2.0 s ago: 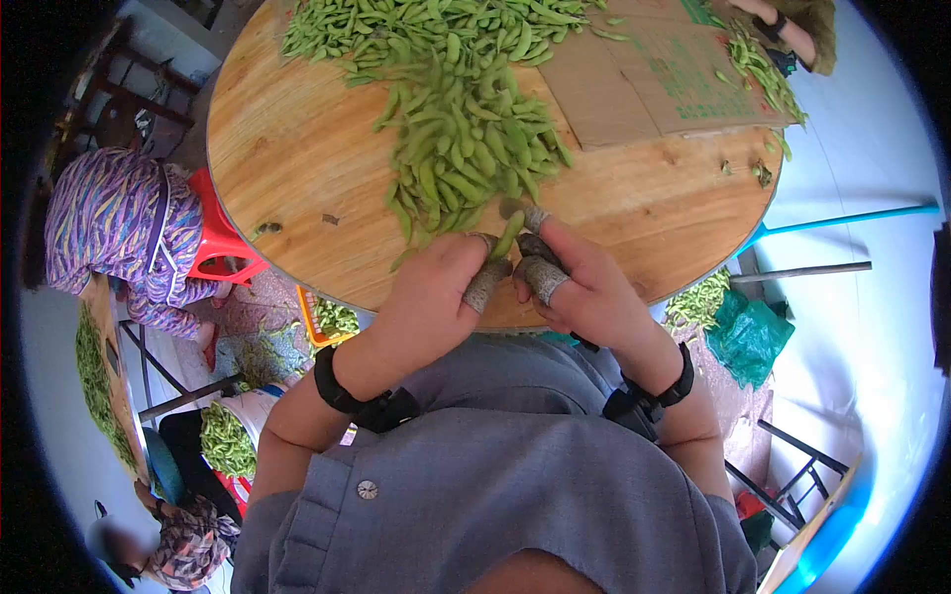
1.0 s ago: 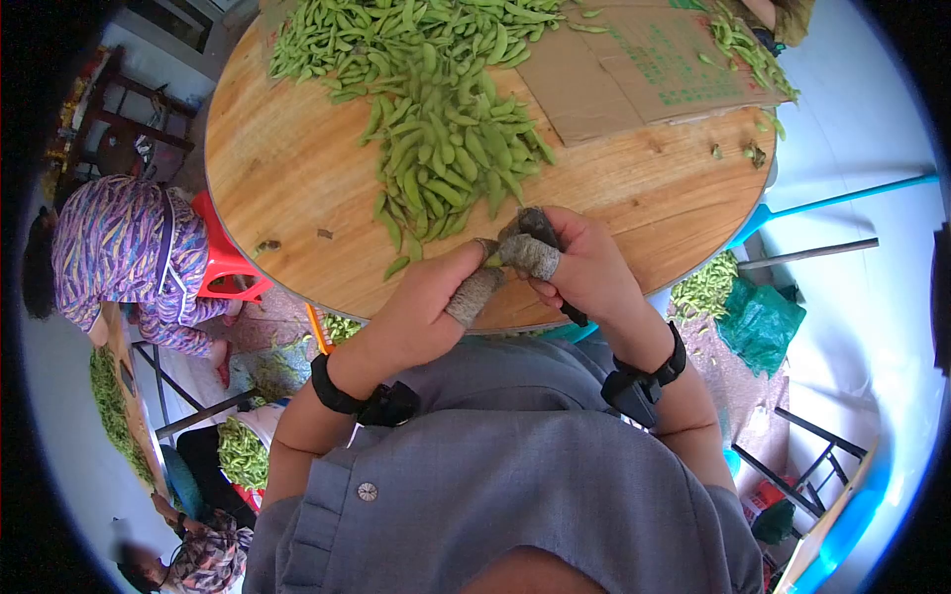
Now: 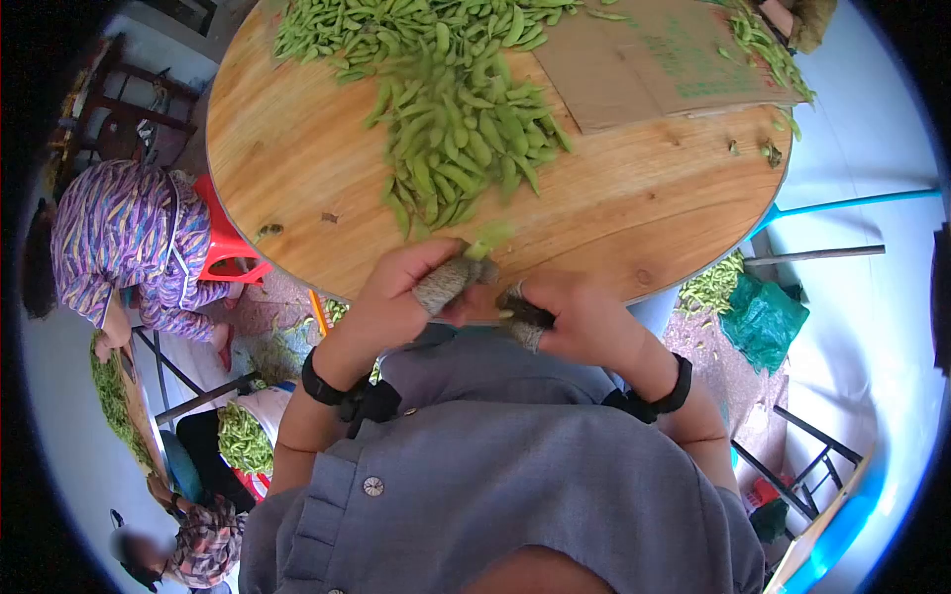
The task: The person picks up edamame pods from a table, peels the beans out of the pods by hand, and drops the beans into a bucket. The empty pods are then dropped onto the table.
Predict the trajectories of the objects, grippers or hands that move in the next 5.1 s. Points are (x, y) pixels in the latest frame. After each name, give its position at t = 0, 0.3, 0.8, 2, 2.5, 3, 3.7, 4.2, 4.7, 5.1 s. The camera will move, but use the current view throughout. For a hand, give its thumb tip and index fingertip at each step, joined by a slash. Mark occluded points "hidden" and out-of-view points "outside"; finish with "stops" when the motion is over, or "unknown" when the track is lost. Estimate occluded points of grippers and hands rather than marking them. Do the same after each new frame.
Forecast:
green edamame pod: (486, 242) (506, 271) (513, 261) (501, 278) (495, 291) (501, 260) (510, 258) (501, 264) (497, 272) (497, 251)
left hand: (473, 274)/(484, 276) (494, 292)/(500, 282) (506, 267)/(513, 254) (493, 301)/(508, 305) (474, 285)/(499, 305) (476, 282)/(483, 291) (490, 296)/(482, 284) (484, 295)/(482, 292) (481, 297)/(491, 300) (486, 290)/(487, 280)
right hand: (517, 323)/(520, 294) (517, 263)/(512, 256) (530, 232)/(530, 236) (513, 270)/(508, 264) (511, 278)/(498, 271) (511, 301)/(507, 286) (512, 265)/(506, 260) (510, 271)/(502, 261) (506, 264)/(500, 261) (523, 248)/(515, 243)

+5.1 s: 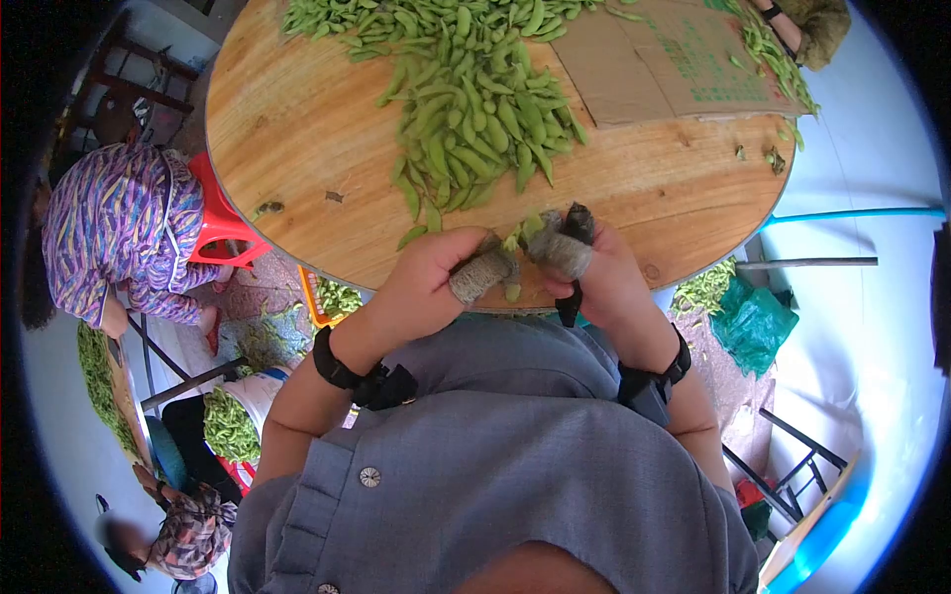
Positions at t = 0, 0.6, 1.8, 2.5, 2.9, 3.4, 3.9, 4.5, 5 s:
green edamame pod: (517, 236) (521, 240) (362, 282) hidden hidden hidden hidden hidden hidden
green edamame pod: hidden hidden hidden hidden (481, 236) (488, 233) (493, 235) (500, 237) (510, 273)
left hand: (504, 276)/(503, 265) (491, 271)/(492, 255) (349, 287)/(359, 295) (346, 263)/(341, 235) (468, 256)/(480, 251) (474, 258)/(475, 251) (466, 266)/(472, 239) (480, 255)/(481, 233) (495, 292)/(504, 299)
right hand: (544, 234)/(535, 230) (522, 254)/(520, 250) (515, 326)/(502, 308) (496, 232)/(494, 226) (538, 257)/(526, 239) (540, 282)/(505, 238) (528, 259)/(491, 215) (537, 278)/(504, 241) (522, 296)/(538, 264)

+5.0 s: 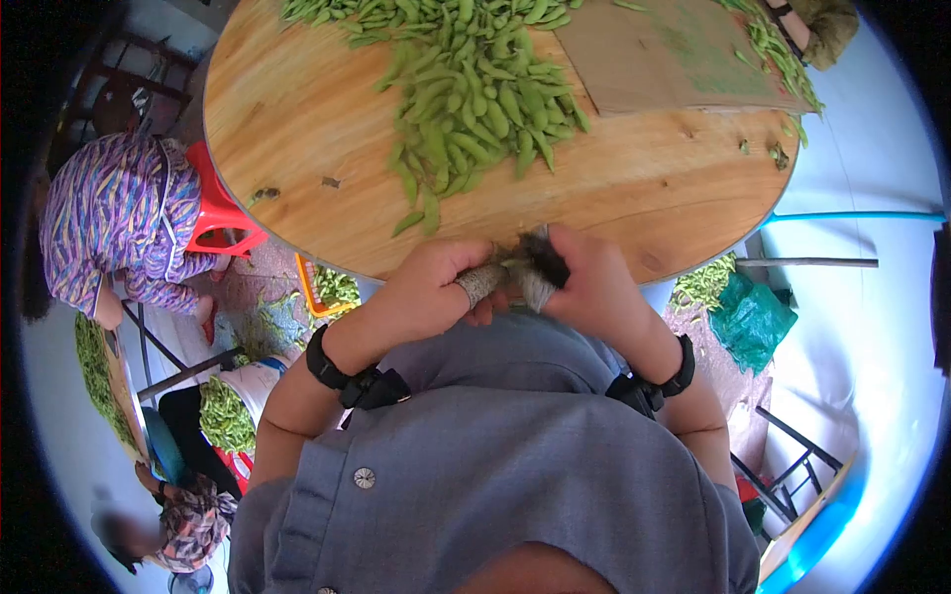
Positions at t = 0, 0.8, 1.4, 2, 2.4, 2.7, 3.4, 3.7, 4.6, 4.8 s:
short green edamame pod: (409, 223) (409, 223) (409, 223) (409, 223) (409, 223) (409, 223) (409, 223) (429, 227) (488, 240) (493, 236)
green edamame pod: (508, 261) (335, 295) hidden hidden hidden hidden hidden hidden hidden hidden
green edamame pod: (431, 214) (431, 214) (510, 224) (511, 223) (513, 238) (520, 253) (363, 311) hidden hidden hidden
left hand: (493, 281)/(502, 288) (329, 314)/(327, 292) (474, 247)/(482, 225) (490, 252)/(498, 242) (489, 255)/(500, 245) (485, 243)/(519, 259) (351, 341)/(348, 323) (370, 272)/(367, 247) (478, 270)/(486, 260) (484, 261)/(494, 258)
right hand: (520, 285)/(537, 252) (486, 290)/(483, 262) (538, 240)/(533, 209) (553, 258)/(521, 205) (541, 260)/(510, 229) (539, 241)/(527, 235) (496, 292)/(481, 271) (439, 232)/(430, 212) (532, 284)/(512, 257) (534, 289)/(504, 252)

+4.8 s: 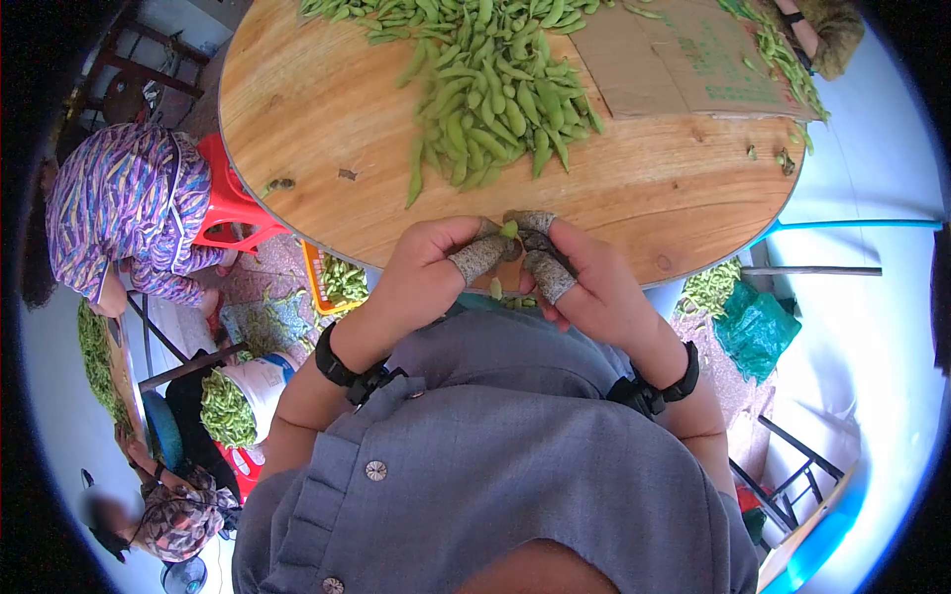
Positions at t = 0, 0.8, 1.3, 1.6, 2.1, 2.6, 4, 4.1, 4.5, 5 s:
short green edamame pod: (508, 230) (520, 239) (509, 294) hidden hidden hidden hidden hidden hidden hidden
long green edamame pod: (415, 184) (415, 184) (415, 184) (415, 184) (415, 184) (407, 207) (537, 215) (533, 208) (528, 217) (523, 227)
left hand: (502, 252)/(511, 250) (491, 237)/(525, 243) (506, 270)/(527, 285) (409, 254)/(427, 255) (324, 287)/(310, 276) (406, 236)/(397, 217) (525, 236)/(518, 225) (529, 241)/(525, 229) (541, 278)/(546, 266) (516, 244)/(512, 241)
right hand: (550, 280)/(521, 244) (549, 265)/(527, 251) (544, 304)/(534, 274) (514, 265)/(516, 244) (537, 327)/(529, 305) (525, 285)/(520, 264) (579, 252)/(546, 212) (576, 255)/(547, 220) (558, 256)/(563, 240) (578, 284)/(579, 259)

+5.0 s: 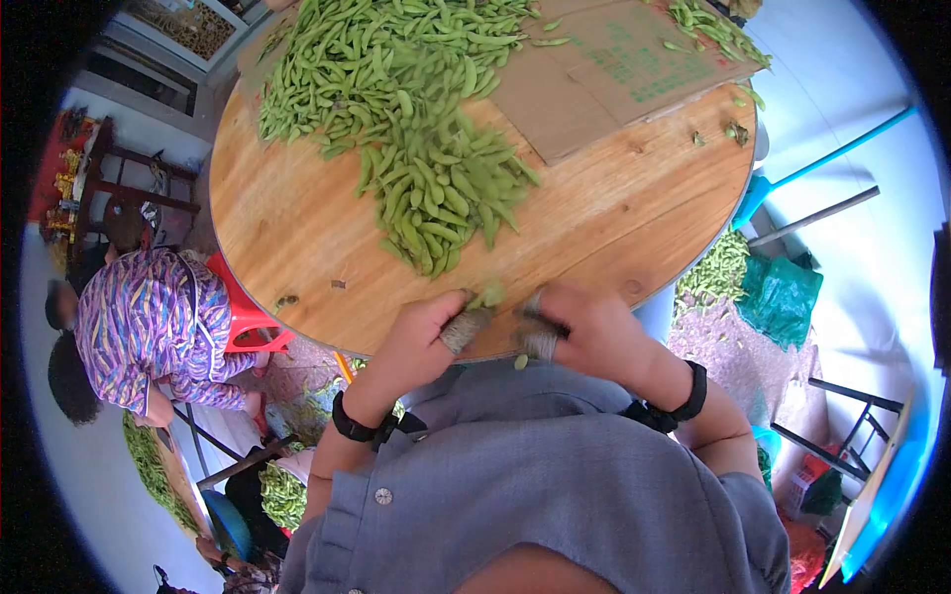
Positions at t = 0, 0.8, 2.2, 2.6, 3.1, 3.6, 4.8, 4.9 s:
green edamame pod: hidden hidden (495, 273) (500, 298) (487, 294) (355, 379) hidden hidden
left hand: (477, 318)/(476, 314) (459, 267)/(471, 265) (481, 305)/(476, 291) (476, 294)/(498, 298) (461, 296)/(480, 313) (350, 401)/(350, 375) (488, 302)/(499, 292) (486, 307)/(491, 295)
right hand: (539, 337)/(535, 315) (529, 273)/(516, 237) (522, 297)/(489, 271) (520, 305)/(493, 291) (509, 298)/(513, 303) (482, 264)/(475, 250) (532, 304)/(504, 280) (538, 303)/(503, 281)

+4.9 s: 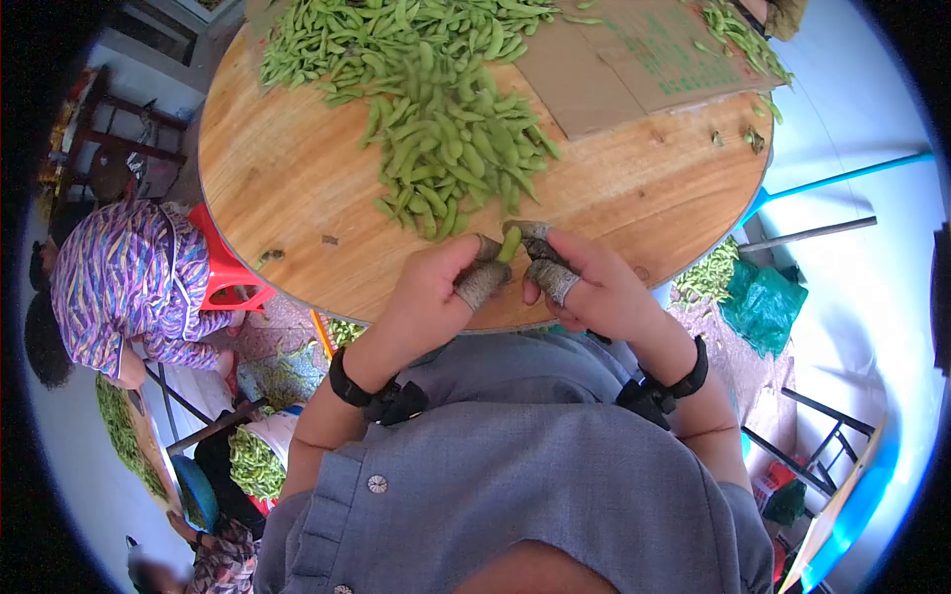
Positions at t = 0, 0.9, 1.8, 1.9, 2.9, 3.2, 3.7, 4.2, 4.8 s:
green edamame pod: (510, 244) (505, 245) (485, 255) (497, 258) hidden hidden hidden hidden hidden
green edamame pod: hidden hidden hidden hidden (503, 196) (496, 239) (501, 245) (494, 269) (508, 272)
left hand: (499, 276)/(504, 265) (493, 273)/(490, 259) (466, 284)/(461, 280) (473, 289)/(471, 278) (444, 286)/(431, 263) (498, 266)/(506, 268) (490, 274)/(498, 278) (474, 278)/(488, 277) (496, 295)/(497, 306)
right hand: (556, 278)/(521, 251) (539, 290)/(507, 255) (536, 340)/(525, 321) (535, 327)/(525, 308) (513, 212)/(528, 193) (545, 248)/(540, 237) (536, 273)/(506, 237) (526, 297)/(495, 275) (511, 279)/(512, 277)

